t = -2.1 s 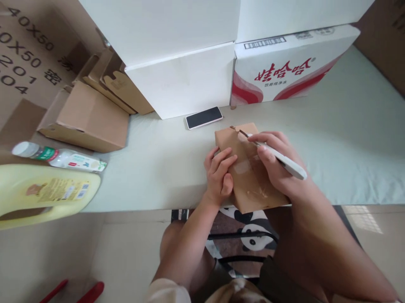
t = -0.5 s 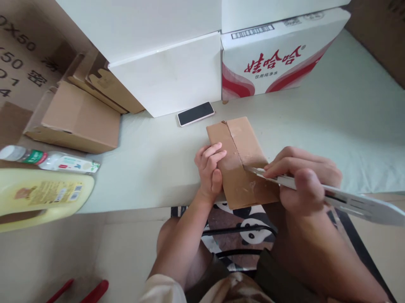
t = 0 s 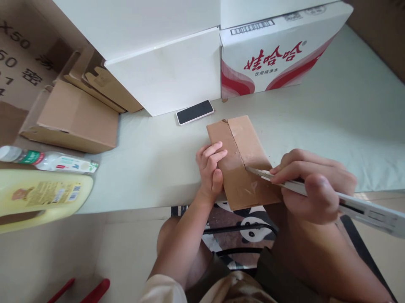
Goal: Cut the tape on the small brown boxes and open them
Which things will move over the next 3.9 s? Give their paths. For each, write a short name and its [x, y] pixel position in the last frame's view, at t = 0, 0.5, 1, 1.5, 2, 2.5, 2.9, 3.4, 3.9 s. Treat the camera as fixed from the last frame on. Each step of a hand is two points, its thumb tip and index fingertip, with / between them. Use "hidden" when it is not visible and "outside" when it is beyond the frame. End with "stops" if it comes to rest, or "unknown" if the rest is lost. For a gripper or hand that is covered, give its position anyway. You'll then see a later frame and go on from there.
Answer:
white utility knife: [310, 193] [318, 186] [321, 156] [300, 152] [294, 154] [289, 154] [287, 154] [285, 155] [284, 157]
left hand: [218, 171]/[228, 154] [217, 172]/[226, 154] [215, 170]/[226, 154] [216, 170]/[226, 154] [217, 168]/[227, 154] [216, 169]/[227, 154] [215, 169]/[227, 153] [215, 167]/[226, 153] [215, 152]/[217, 146]
right hand: [285, 169]/[275, 189] [284, 172]/[291, 186] [367, 135]/[299, 150] [306, 133]/[284, 148] [297, 136]/[276, 152] [288, 138]/[275, 152] [285, 140]/[274, 153] [283, 142]/[273, 153] [284, 146]/[276, 155]

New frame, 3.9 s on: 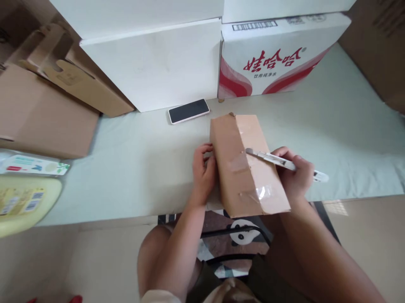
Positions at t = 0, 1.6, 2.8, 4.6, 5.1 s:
white utility knife: [286, 164] outside [249, 143] stops
small brown taped box: [248, 167] [226, 153] [196, 145] [201, 183] [191, 193]
left hand: [212, 156]/[215, 150] [218, 171]/[225, 159] [167, 158]/[164, 153] unknown

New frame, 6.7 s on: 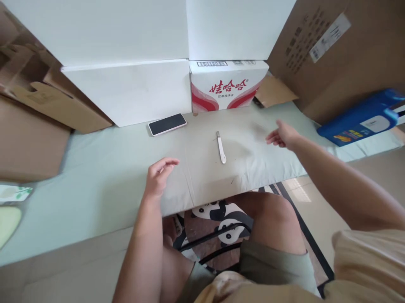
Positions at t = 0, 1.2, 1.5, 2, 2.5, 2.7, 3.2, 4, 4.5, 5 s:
small brown taped box: [28, 141] outside outside [132, 203] [213, 159] [222, 160] [213, 162] [200, 158] [191, 148] [241, 151]
left hand: [173, 164]/[177, 163] [120, 189]/[128, 191] [101, 186]/[106, 181] [137, 176]/[160, 151] [152, 156]/[173, 155] [162, 157]/[161, 145] [163, 157]/[164, 150] [140, 158]/[148, 152] [152, 155]/[162, 158] unknown
right hand: [274, 118]/[268, 138] outside [32, 137]/[72, 141] [225, 156]/[221, 170] [226, 151]/[225, 150] [226, 154]/[224, 154] [233, 157]/[224, 163] [229, 153]/[222, 152] [212, 175]/[202, 158] [227, 170]/[214, 159]

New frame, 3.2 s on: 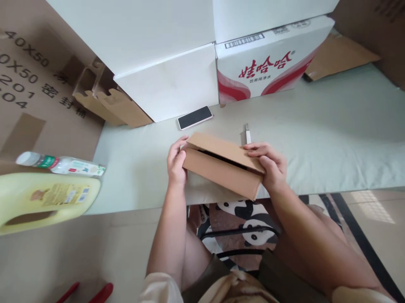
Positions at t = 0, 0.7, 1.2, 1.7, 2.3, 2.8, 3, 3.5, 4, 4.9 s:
white utility knife: [248, 138] [248, 138] [248, 138] [248, 138] [248, 138] [248, 138] [250, 143] [255, 144] [253, 147] [244, 152]
small brown taped box: [223, 165] [212, 156] [205, 144] [226, 158] [222, 157] [214, 158] stops
left hand: [184, 151]/[186, 143] [166, 150]/[173, 145] [177, 147]/[186, 150] unknown
right hand: [260, 154]/[248, 160] [256, 148]/[248, 147] [232, 173]/[222, 154] [249, 170]/[234, 156] [242, 161]/[232, 152] [244, 157]/[240, 153] [247, 156]/[246, 152] [255, 156]/[255, 148] [254, 157]/[246, 152] [247, 157]/[238, 154]

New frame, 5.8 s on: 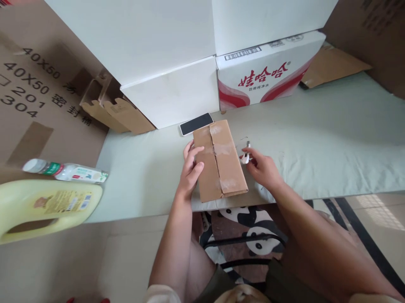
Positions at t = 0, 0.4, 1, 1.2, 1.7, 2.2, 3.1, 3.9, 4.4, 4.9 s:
white utility knife: [247, 154] [270, 169] [252, 163] [252, 163] [237, 175] [262, 192] [249, 153] stops
small brown taped box: [220, 161] [220, 161] [220, 161] [220, 161] [219, 160] [220, 160] [210, 158] stops
left hand: [202, 164]/[203, 151] [196, 163]/[206, 151] [195, 162]/[207, 151] [195, 162]/[206, 151] [197, 161]/[209, 151] [198, 162]/[207, 151] [184, 157]/[187, 152] stops
right hand: [248, 161]/[240, 153] [270, 170]/[260, 171] [251, 168]/[243, 163] [253, 166]/[244, 163] [233, 178]/[226, 174] [252, 181]/[242, 192] [244, 162]/[246, 156] [238, 163]/[235, 162] [238, 164]/[236, 162] [239, 164]/[237, 166]

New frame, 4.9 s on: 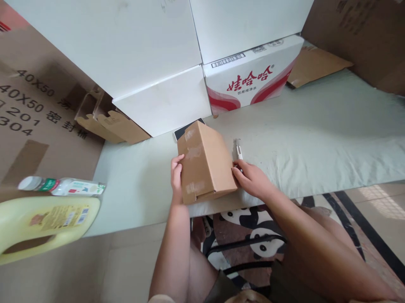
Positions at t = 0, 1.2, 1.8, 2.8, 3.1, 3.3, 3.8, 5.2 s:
small brown taped box: [205, 162] [205, 162] [206, 161] [206, 160] [207, 160] [207, 160] [207, 159] [204, 154]
right hand: [232, 167]/[231, 169] [233, 167]/[232, 171] [233, 169]/[234, 176] [233, 170]/[234, 176] [233, 170]/[235, 177] [233, 170]/[235, 177] [233, 170]/[235, 178] [232, 176]/[231, 153]

